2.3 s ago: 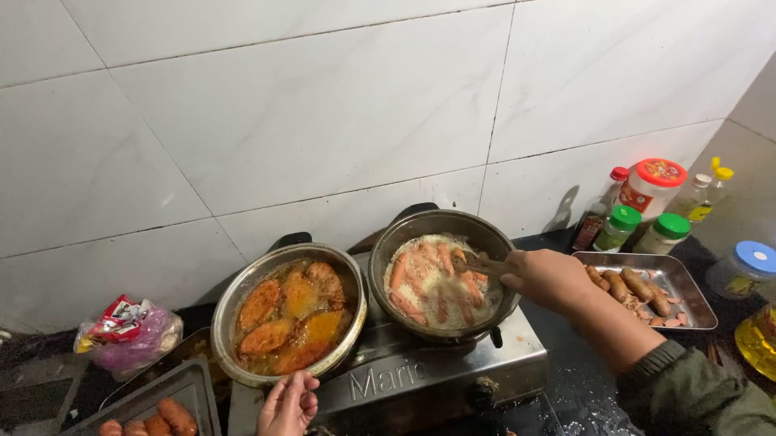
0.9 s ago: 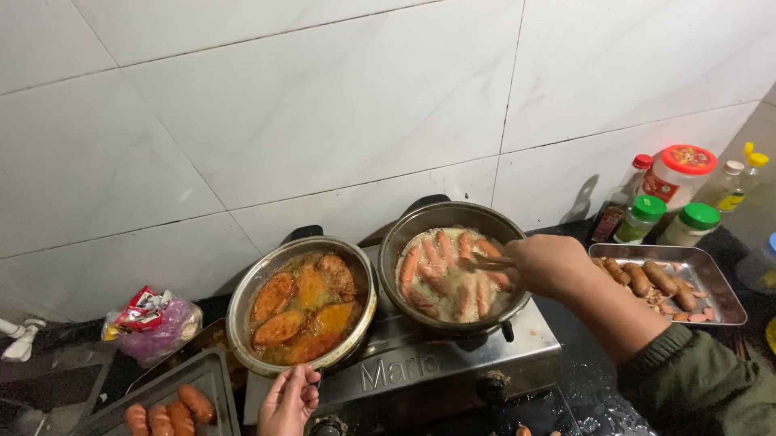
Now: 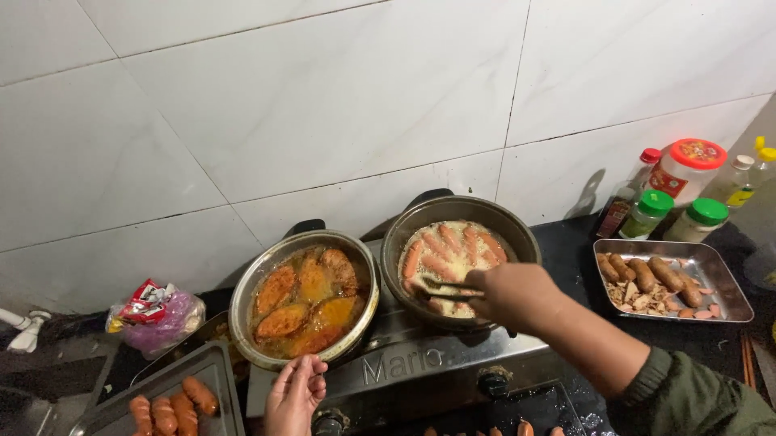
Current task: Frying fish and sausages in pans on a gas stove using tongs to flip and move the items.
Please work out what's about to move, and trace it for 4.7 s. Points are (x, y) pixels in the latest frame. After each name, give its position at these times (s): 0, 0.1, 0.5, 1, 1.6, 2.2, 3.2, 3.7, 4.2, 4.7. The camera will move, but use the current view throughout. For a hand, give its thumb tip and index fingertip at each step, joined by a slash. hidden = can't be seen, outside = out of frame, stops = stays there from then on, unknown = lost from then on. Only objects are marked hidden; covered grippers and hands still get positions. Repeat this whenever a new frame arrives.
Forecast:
dark slotted tongs: (464, 291) (466, 289) (467, 288) (442, 265) (472, 250) (491, 244) (526, 307) (495, 316) (374, 290) (351, 282)
left hand: (305, 358)/(317, 358) (305, 358)/(317, 358) (307, 358)/(320, 358) (308, 357)/(322, 357) (307, 355)/(321, 355) (307, 358)/(323, 359) (298, 370)/(317, 370) (296, 384)/(312, 381) (321, 393)/(315, 377) (319, 389)/(318, 373)
right hand: (472, 301)/(471, 291) (472, 299)/(473, 295) (476, 300)/(479, 283) (448, 273)/(454, 271) (473, 256)/(480, 258) (484, 250)/(499, 260) (556, 345)/(560, 320) (527, 346)/(528, 325) (379, 303)/(387, 293) (354, 289)/(366, 292)

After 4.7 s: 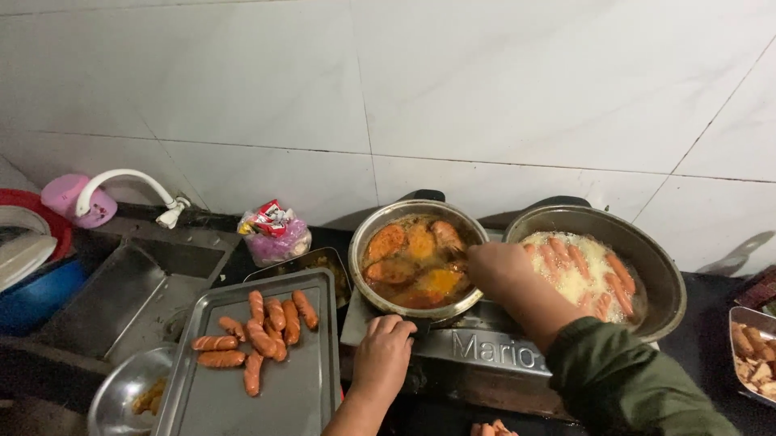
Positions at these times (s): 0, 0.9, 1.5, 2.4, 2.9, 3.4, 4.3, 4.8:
dark slotted tongs: (473, 258) (415, 243) (424, 272) (431, 271) (468, 278) (435, 295) (416, 269) (422, 242)
left hand: (412, 343)/(414, 330) (411, 344)/(414, 333) (423, 333)/(415, 331) (406, 340)/(405, 332) (404, 343)/(407, 332) (396, 342)/(405, 330) (403, 341)/(406, 331) (405, 341)/(407, 332)
right hand: (475, 266)/(483, 272) (410, 254)/(426, 247) (426, 278)/(439, 279) (432, 278)/(444, 278) (470, 280)/(482, 289) (439, 296)/(456, 300) (421, 272)/(433, 275) (422, 246)/(432, 255)

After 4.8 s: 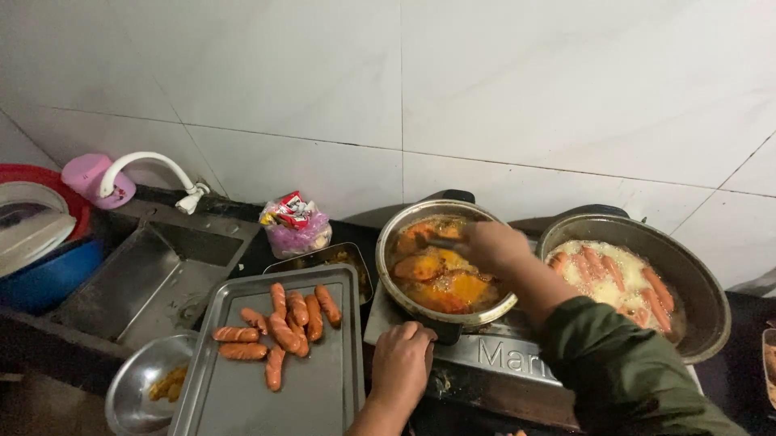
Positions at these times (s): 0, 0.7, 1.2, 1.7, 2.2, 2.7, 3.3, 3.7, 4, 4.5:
dark slotted tongs: (456, 245) (503, 254) (522, 262) (498, 245) (507, 260) (579, 297) (722, 357) (692, 294) (672, 292) (671, 290)
browned fish piece: (481, 245) (480, 243) (484, 244) (480, 239) (481, 245) (498, 252) stops
left hand: (431, 345)/(434, 335) (430, 350)/(433, 339) (433, 348)/(434, 339) (427, 347)/(435, 339) (428, 345)/(435, 339) (432, 349)/(433, 340) (449, 348)/(450, 340) (443, 353)/(445, 346) (438, 358)/(439, 350) (429, 363)/(430, 354)
right hand: (456, 249)/(466, 258) (503, 259)/(522, 263) (531, 267)/(543, 274) (509, 251)/(503, 255) (513, 265)/(523, 271) (597, 332)/(600, 318) (744, 387)/(740, 370) (702, 320)/(712, 317) (674, 309)/(687, 303) (670, 302)/(690, 304)

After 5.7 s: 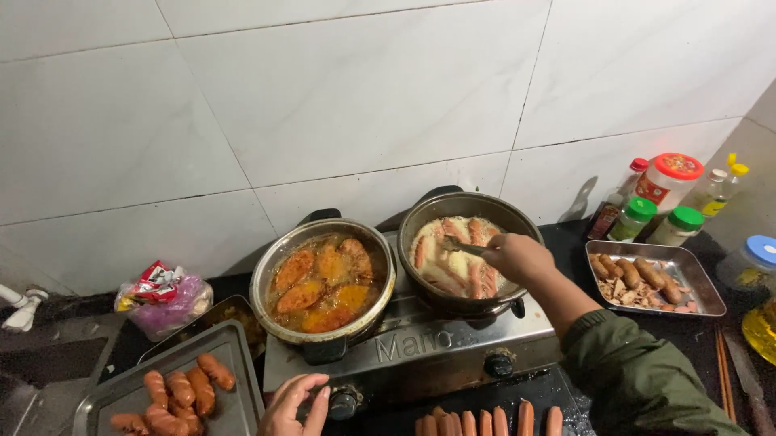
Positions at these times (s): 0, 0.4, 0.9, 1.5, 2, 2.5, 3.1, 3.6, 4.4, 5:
dark slotted tongs: (475, 249) (460, 253) (465, 250) (508, 257) (477, 281) (485, 271) (480, 275) (508, 278) (529, 261) (530, 256)
left hand: (326, 389)/(329, 379) (326, 387)/(329, 377) (320, 386)/(324, 377) (326, 380)/(328, 370) (330, 377)/(331, 367) (332, 377)/(334, 367) (333, 380)/(335, 371) (335, 381)/(338, 371) (342, 383)/(345, 372) (347, 382)/(348, 368)
right hand: (486, 252)/(487, 259) (462, 254)/(470, 265) (473, 255)/(482, 261) (513, 270)/(522, 268) (489, 293)/(496, 280) (493, 282)/(502, 280) (488, 280)/(489, 287) (517, 282)/(517, 281) (537, 266)/(549, 278) (527, 253)/(544, 266)

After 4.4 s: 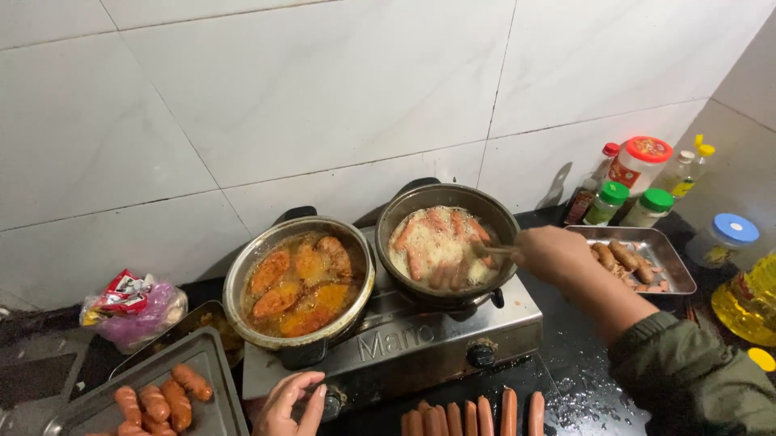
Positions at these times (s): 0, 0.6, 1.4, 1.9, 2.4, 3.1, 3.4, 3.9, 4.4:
dark slotted tongs: (507, 252) (508, 247) (477, 223) (483, 226) (448, 243) (462, 241) (432, 235) (494, 258) (533, 290)
left hand: (323, 387)/(326, 375) (328, 386)/(329, 371) (316, 391)/(315, 378) (318, 382)/(320, 372) (320, 385)/(322, 372) (313, 391)/(315, 380) (322, 386)/(325, 374) (300, 395)/(299, 381) (317, 369)/(320, 359)
right hand: (514, 256)/(527, 268) (505, 244)/(521, 256) (485, 232)/(492, 239) (482, 235)/(498, 231) (455, 251)/(468, 250) (469, 243)/(482, 249) (438, 242)/(440, 241) (522, 291)/(519, 274) (561, 324)/(560, 307)

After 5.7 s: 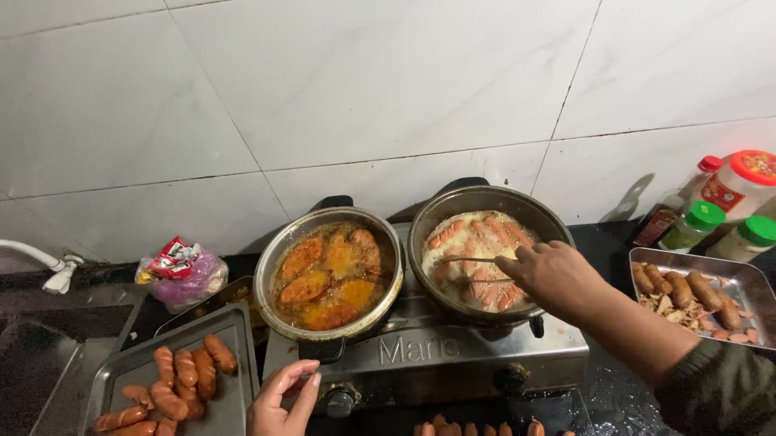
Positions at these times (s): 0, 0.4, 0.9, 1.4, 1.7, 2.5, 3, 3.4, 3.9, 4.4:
dark slotted tongs: (495, 269) (499, 252) (483, 255) (529, 276) (506, 271) (534, 279) (535, 256) (522, 246) (506, 255) (500, 258)
scored pink sausage: (445, 234) (436, 245) (439, 246) (449, 255) (449, 255) (449, 255) (449, 255) (449, 255) hidden hidden
left hand: (317, 376)/(321, 363) (320, 376)/(322, 367) (321, 375)/(325, 365) (324, 373)/(327, 364) (333, 367)/(337, 358) (322, 370)/(327, 362) (320, 371)/(322, 360) (325, 368)/(328, 356) (319, 373)/(321, 362) (317, 371)/(321, 362)
right hand: (527, 301)/(502, 262) (514, 260)/(513, 255) (490, 262)/(495, 258) (547, 281)/(556, 278) (518, 278)/(526, 279) (545, 284)/(555, 289) (541, 262)/(550, 267) (533, 253)/(540, 252) (514, 258)/(530, 268) (512, 260)/(523, 262)

